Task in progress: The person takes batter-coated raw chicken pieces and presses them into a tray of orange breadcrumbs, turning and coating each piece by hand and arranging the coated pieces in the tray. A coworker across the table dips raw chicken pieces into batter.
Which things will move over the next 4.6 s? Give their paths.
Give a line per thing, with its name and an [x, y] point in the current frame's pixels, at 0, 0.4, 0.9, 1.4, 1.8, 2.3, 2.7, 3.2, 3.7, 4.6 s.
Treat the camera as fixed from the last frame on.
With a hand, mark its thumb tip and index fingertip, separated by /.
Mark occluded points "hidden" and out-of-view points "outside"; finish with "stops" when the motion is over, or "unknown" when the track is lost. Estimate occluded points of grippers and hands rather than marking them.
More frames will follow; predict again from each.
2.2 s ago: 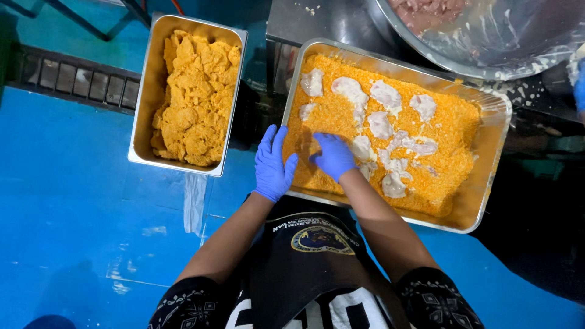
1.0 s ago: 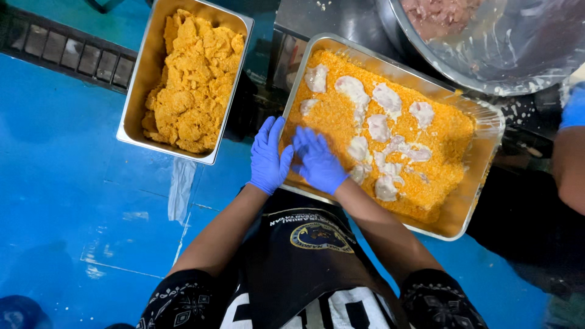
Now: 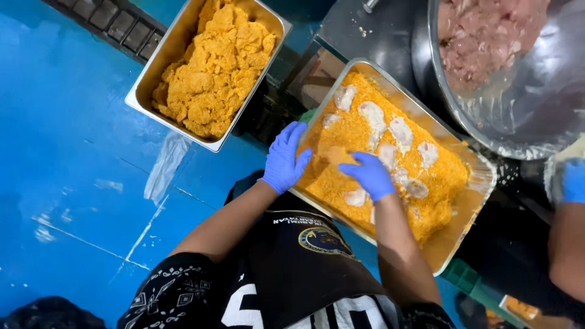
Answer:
chicken piece: [336, 156] [333, 120] hidden hidden hidden hidden hidden hidden hidden hidden
chicken piece: [331, 120] [331, 120] [331, 120] [331, 120] hidden hidden hidden hidden hidden [331, 137]
left hand: [309, 152]/[301, 124] [310, 142]/[306, 130] [308, 146]/[304, 136] [297, 149]/[295, 135] stops
right hand: [343, 168]/[348, 156] [335, 125]/[338, 116] [328, 113]/[331, 106] [332, 157]/[324, 151] [333, 144]/[325, 144] [324, 139]/[338, 123] [322, 137]/[334, 124] [336, 134]/[343, 122] [320, 139]/[327, 115] [338, 150]/[344, 140]

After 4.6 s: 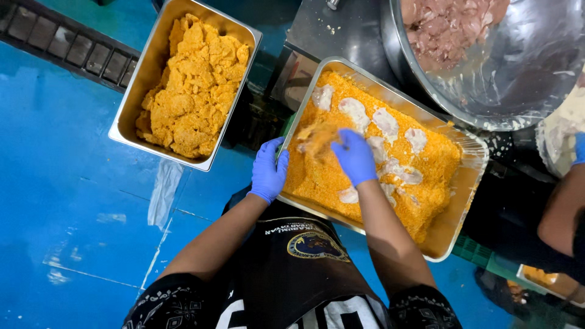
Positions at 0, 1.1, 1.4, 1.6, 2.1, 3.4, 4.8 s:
chicken piece: [317, 139] hidden hidden hidden [306, 148] hidden [307, 148]
right hand: [328, 149]/[333, 138] [289, 157]/[302, 129] [283, 168]/[295, 138] [301, 148]/[306, 126] [299, 158]/[307, 140] [305, 162]/[316, 139] [311, 155]/[315, 141]

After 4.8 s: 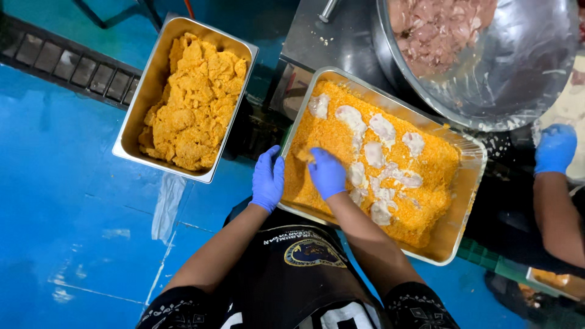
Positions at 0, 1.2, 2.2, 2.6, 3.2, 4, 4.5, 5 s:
chicken piece: [306, 156] [167, 57] hidden hidden hidden hidden hidden hidden
chicken piece: [319, 106] [319, 106] hidden hidden [318, 144] hidden hidden hidden
right hand: [310, 163]/[314, 149] [237, 132]/[235, 111] [322, 121]/[322, 117] [312, 106]/[332, 94] [312, 154]/[322, 142] [299, 160]/[310, 136] [287, 167]/[304, 138] [299, 160]/[306, 140]

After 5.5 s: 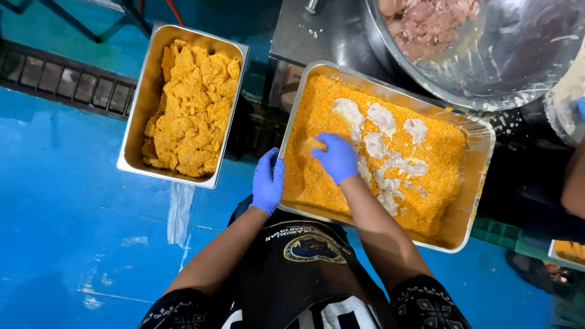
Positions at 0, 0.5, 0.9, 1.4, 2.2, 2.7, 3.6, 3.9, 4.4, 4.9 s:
chicken piece: [315, 144] hidden hidden hidden [326, 137] [308, 112] hidden hidden hidden hidden
right hand: [312, 153]/[317, 139] [296, 186]/[299, 174] [306, 165]/[312, 142] [296, 168]/[304, 137] [320, 140]/[330, 129] [312, 110]/[308, 104] [291, 187]/[299, 167] [303, 185]/[305, 171] [356, 198]/[356, 187] [344, 195]/[354, 193]

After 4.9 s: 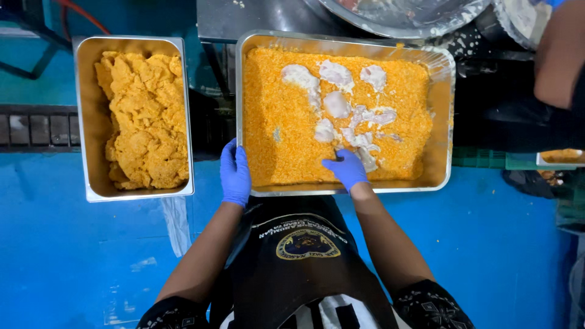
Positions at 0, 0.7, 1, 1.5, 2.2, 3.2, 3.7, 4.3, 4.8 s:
chicken piece: [338, 154] [307, 133] [277, 138] [277, 138] [277, 138] [277, 138] [277, 138] [277, 138] hidden
right hand: [324, 162]/[334, 158] [311, 151]/[314, 127] [313, 178]/[319, 153] [292, 158]/[294, 136] [261, 165]/[259, 129] [296, 110]/[295, 97] [276, 148]/[279, 114] [267, 176]/[259, 161] [295, 173]/[296, 157]

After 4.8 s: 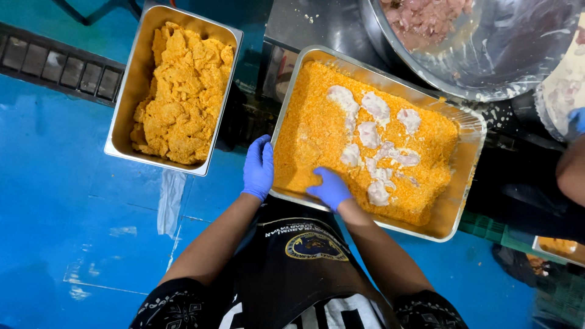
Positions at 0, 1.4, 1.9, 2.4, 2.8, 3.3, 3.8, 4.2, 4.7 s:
chicken piece: hidden [317, 131] [280, 102] hidden hidden hidden hidden hidden hidden
left hand: [270, 146]/[266, 138] [277, 141]/[271, 134] [288, 138]/[280, 131] [287, 139]/[281, 132] [286, 150]/[278, 140] [275, 154]/[262, 136] [297, 176]/[293, 147] [299, 164]/[293, 152] [314, 166]/[313, 150]
right hand: [307, 188]/[312, 173] [343, 124]/[350, 120] [305, 93]/[309, 84] [220, 101]/[219, 82] [333, 168]/[337, 157] [343, 196]/[349, 188] [315, 196]/[319, 181] [305, 170]/[299, 168] [345, 170]/[349, 160]

